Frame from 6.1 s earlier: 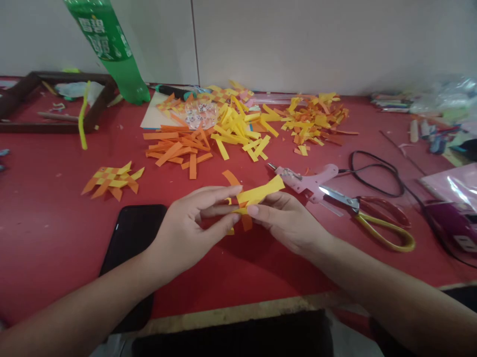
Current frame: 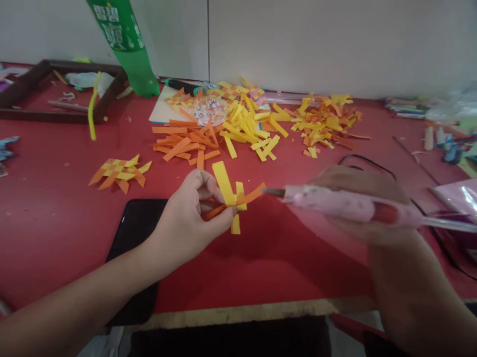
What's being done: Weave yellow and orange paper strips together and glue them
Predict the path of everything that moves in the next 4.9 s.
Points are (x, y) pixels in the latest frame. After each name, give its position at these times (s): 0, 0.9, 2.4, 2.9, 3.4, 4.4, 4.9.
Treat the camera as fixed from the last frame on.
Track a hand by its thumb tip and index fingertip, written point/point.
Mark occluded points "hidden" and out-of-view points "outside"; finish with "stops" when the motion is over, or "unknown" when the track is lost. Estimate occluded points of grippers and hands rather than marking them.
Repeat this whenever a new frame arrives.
woven yellow and orange paper strip piece: (232, 201) (233, 201) (234, 205) (246, 214) (252, 225) (251, 225) (252, 219)
pink hot glue gun: (343, 206) (322, 223) (296, 176) (300, 178) stops
left hand: (238, 208)/(215, 197) (235, 210)/(218, 200) (238, 211)/(215, 200) (243, 218)/(222, 205) (251, 244)/(236, 221) (258, 241)/(241, 219) (259, 241)/(244, 214)
right hand: (312, 206)/(309, 200) (299, 213)/(298, 215) (321, 178)/(308, 159) (266, 223)/(263, 218) (259, 234)/(259, 232) (257, 232)/(266, 229) (258, 227)/(268, 220)

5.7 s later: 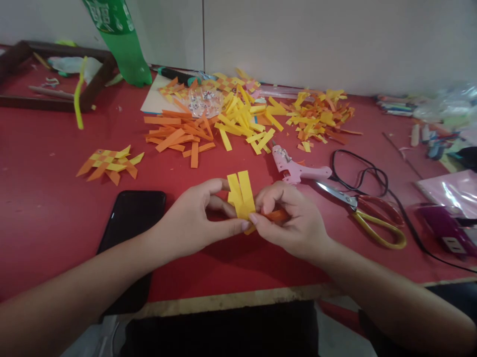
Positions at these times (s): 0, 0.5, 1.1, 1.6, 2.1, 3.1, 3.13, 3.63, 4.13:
woven yellow and orange paper strip piece: (244, 206) (242, 205) (242, 203) (237, 204) (245, 201) (230, 206) (227, 206) (220, 197) (221, 196)
left hand: (252, 231)/(242, 199) (252, 225)/(241, 200) (249, 217)/(237, 190) (249, 218)/(238, 189) (244, 211)/(231, 181) (222, 202)/(223, 195) (219, 203)/(221, 197) (209, 203)/(215, 203) (212, 204)/(217, 201)
right hand: (254, 215)/(269, 217) (253, 217)/(265, 214) (258, 213)/(265, 214) (253, 219)/(264, 211) (255, 206)/(267, 199) (256, 207)/(251, 209) (255, 211)/(248, 211) (263, 206)/(244, 201) (315, 175)/(296, 161)

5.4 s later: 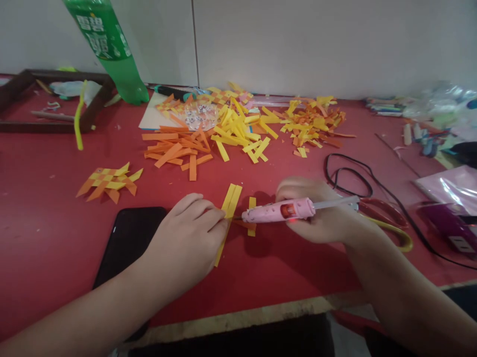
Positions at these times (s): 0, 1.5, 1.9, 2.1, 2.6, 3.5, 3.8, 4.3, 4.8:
pink hot glue gun: hidden (267, 205) (293, 179) (296, 178) (301, 176) stops
folded yellow paper strip: (252, 217) (252, 217) (252, 217) (252, 217) (252, 217) (263, 205) (286, 203) (259, 223) (245, 221)
left hand: (219, 228)/(227, 225) (219, 228)/(228, 225) (215, 232)/(227, 225) (217, 231)/(229, 221) (218, 230)/(226, 224) (221, 233)/(231, 225) (214, 231)/(232, 226) (238, 224)/(235, 230) (236, 220)/(235, 230)

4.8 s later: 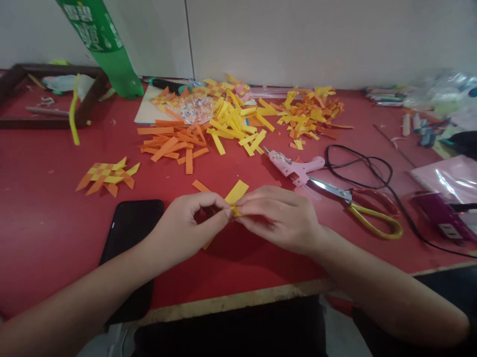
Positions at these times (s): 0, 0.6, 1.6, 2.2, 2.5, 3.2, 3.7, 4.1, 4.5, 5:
folded yellow paper strip: (238, 211) (257, 194) (248, 197) stops
left hand: (230, 210)/(229, 220) (230, 204)/(227, 211) (224, 219)/(227, 216) (222, 221)/(225, 217) (223, 220)/(224, 218) (223, 221)/(226, 219) (218, 225)/(221, 224) (225, 229)/(231, 220) stops
right hand: (242, 217)/(236, 220) (244, 208)/(246, 174) (238, 210)/(240, 183) (241, 211)/(240, 184) (242, 212)/(240, 184) (242, 211)/(239, 183) (241, 207)/(239, 183) (246, 205)/(242, 183) (247, 205)/(243, 182) (247, 206)/(245, 179)

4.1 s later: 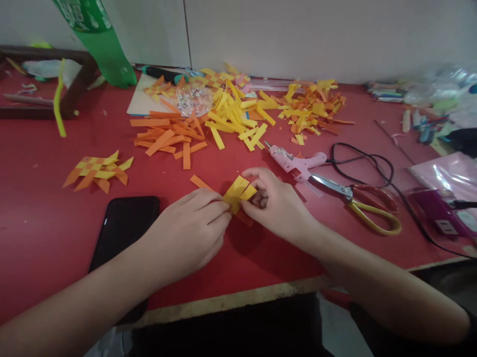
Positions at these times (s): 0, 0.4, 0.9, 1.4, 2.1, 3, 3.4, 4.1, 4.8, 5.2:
woven yellow and orange paper strip piece: (232, 198) (234, 198) (234, 198) (232, 198) (230, 199) (227, 207) (240, 192) (227, 212) (230, 221) (233, 223)
folded yellow paper strip: (247, 194) (247, 193) (247, 195) (246, 194) hidden hidden (260, 198) (254, 229) (241, 236) (245, 237)
left hand: (224, 226)/(231, 217) (226, 228)/(232, 217) (226, 229)/(231, 219) (222, 229)/(231, 218) (218, 230)/(228, 222) (219, 203)/(229, 180) (201, 191)/(218, 174) (229, 212)/(228, 210) (229, 212)/(227, 206) (230, 216)/(230, 201)
right hand: (246, 201)/(243, 179) (247, 202)/(243, 178) (248, 202)/(245, 174) (246, 202)/(246, 174) (247, 206)/(237, 209) (244, 205)/(237, 209) (255, 182)/(247, 186) (237, 210)/(234, 187) (237, 213)/(233, 198) (239, 213)/(229, 208)

